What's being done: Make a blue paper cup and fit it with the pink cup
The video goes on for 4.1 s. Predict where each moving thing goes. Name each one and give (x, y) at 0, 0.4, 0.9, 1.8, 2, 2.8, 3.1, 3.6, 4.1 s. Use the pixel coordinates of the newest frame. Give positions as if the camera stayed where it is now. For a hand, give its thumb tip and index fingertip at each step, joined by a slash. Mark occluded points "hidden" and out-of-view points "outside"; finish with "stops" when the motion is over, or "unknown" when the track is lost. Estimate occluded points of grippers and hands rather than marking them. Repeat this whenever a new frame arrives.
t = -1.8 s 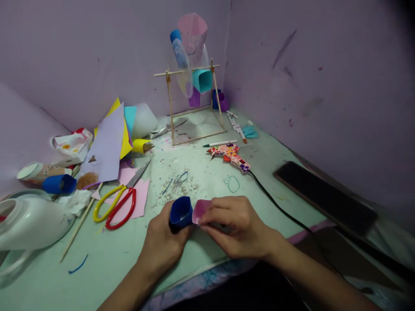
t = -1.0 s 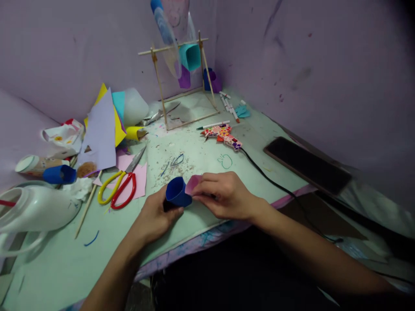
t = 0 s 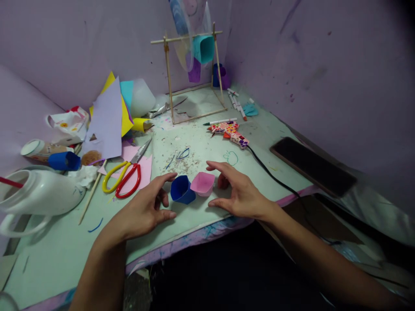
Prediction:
blue paper cup: (182, 190) (182, 190) (165, 177) (160, 168) (162, 167) (165, 171) (164, 173) (172, 173) (171, 171)
small pink paper cup: (202, 184) (202, 184) (185, 139) (175, 129) stops
left hand: (177, 213)/(179, 177) (186, 208)/(180, 170) (167, 179)/(159, 165) (153, 175)/(155, 162) (155, 173)/(156, 162) (170, 175)/(160, 165) (168, 174)/(159, 169) (161, 176)/(159, 170) (159, 173)/(159, 172)
right hand: (210, 204)/(207, 164) (204, 205)/(202, 163) (180, 144)/(183, 125) (163, 183)/(158, 153) (166, 180)/(159, 154) (165, 179)/(158, 160) (164, 178)/(158, 165) (169, 174)/(163, 171) (165, 172)/(168, 170)

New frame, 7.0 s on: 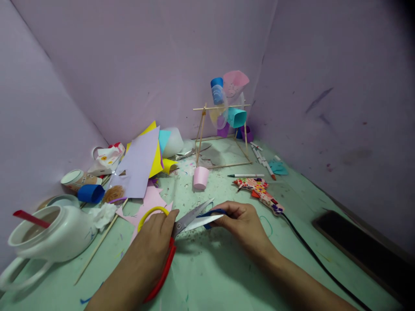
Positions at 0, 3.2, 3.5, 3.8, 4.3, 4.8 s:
blue paper cup: (213, 218) (209, 218) (210, 219) (210, 219) (209, 224) (209, 225)

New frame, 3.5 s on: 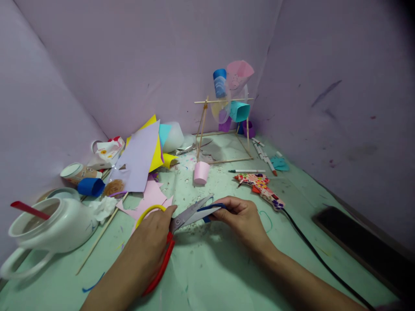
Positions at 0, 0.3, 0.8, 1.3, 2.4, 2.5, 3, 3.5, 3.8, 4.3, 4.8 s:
blue paper cup: (210, 213) (210, 213) (209, 218) (209, 219) (206, 224) (206, 224) (207, 222) (205, 216) (205, 216) (198, 230) (189, 214)
red and yellow scissors: (170, 227) (170, 227) (171, 226) (171, 226) (175, 228) (175, 228) (176, 229) (149, 209) (151, 210) (145, 213) (145, 213)
left hand: (167, 231)/(178, 210) (165, 230)/(177, 209) (158, 231)/(174, 209) (162, 229)/(177, 213) (161, 232)/(178, 212) (161, 232)/(179, 214) (164, 233)/(179, 221) (146, 212)/(148, 203) (149, 211)/(145, 194) (189, 219)/(186, 227) (188, 226)/(185, 235)
right hand: (210, 210)/(210, 208) (209, 211)/(209, 208) (208, 217)/(206, 213) (207, 216)/(206, 212) (206, 219)/(204, 217) (206, 218)/(204, 217) (208, 218)/(205, 218) (205, 210)/(205, 207) (205, 215)/(204, 207) (205, 246)/(196, 224) (189, 244)/(194, 197)

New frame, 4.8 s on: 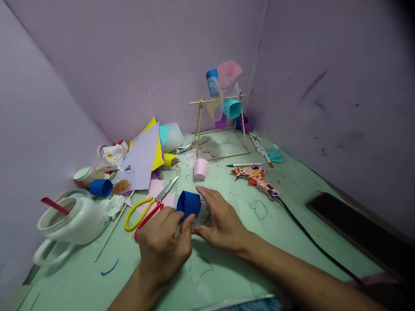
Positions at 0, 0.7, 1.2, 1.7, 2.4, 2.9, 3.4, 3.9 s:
blue paper cup: (189, 205) (194, 212) (170, 203) (193, 225) (201, 231) (202, 229) (182, 207) (188, 209)
small pink paper cup: (200, 169) (200, 169) (198, 171) (230, 219) (225, 232) (224, 228) (198, 159) (188, 162)
left hand: (187, 214)/(185, 222) (202, 218)/(195, 202) (182, 205)/(171, 198) (204, 235)/(193, 217) (215, 243)/(207, 229) (214, 241)/(206, 231) (189, 216)/(187, 199) (184, 215)/(194, 210)
right hand: (190, 231)/(193, 189) (196, 231)/(194, 187) (187, 165)/(205, 157) (220, 230)/(216, 197) (227, 246)/(219, 228) (224, 245)/(221, 229) (192, 167)/(198, 161) (195, 201)/(188, 195)

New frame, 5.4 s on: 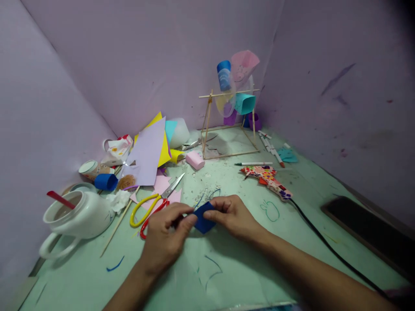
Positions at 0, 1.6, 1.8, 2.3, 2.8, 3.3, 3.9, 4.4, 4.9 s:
blue paper cup: (204, 218) (228, 201) (229, 199) (223, 205) (224, 206) (222, 211) (222, 212) (221, 205) (216, 204)
red and yellow scissors: (156, 204) hidden (182, 211) (183, 217) (181, 219) (188, 218) (186, 220) (177, 213) (156, 201)
right hand: (203, 215)/(205, 217) (230, 197)/(228, 199) (229, 196)/(228, 197) (226, 204)/(221, 203) (226, 204)/(221, 205) (222, 208)/(215, 207) (221, 209)/(216, 208) (221, 201)/(220, 203) (219, 205)/(216, 201)

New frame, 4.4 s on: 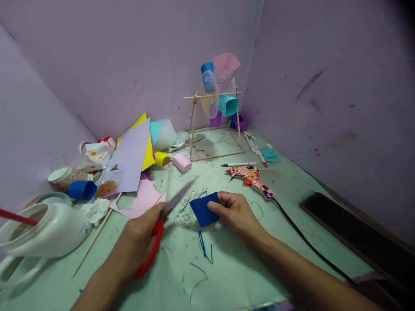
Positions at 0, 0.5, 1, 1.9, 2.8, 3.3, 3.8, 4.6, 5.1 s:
blue paper cup: (205, 209) (200, 209) (192, 216) (219, 182) (185, 229) (166, 211) (192, 238) (196, 236) (197, 238)
small pink paper cup: (182, 162) (182, 162) (182, 162) (182, 162) (182, 162) (176, 159) (225, 227) (220, 234) (221, 236)
red and yellow scissors: (160, 220) (140, 208) (134, 211) stops
left hand: (160, 221)/(170, 209) (140, 207)/(139, 198) (197, 227)/(196, 208) (210, 279)/(212, 268) (197, 253)/(195, 228) (175, 224)/(171, 208) (203, 257)/(200, 226) (210, 250)/(205, 233) (211, 264)/(206, 225)
right hand: (205, 206)/(205, 207) (203, 210)/(201, 205) (201, 218)/(191, 206) (225, 185)/(226, 185) (207, 208)/(202, 194) (171, 163)/(180, 159) (225, 239)/(226, 215) (227, 250)/(220, 224) (226, 256)/(221, 215)

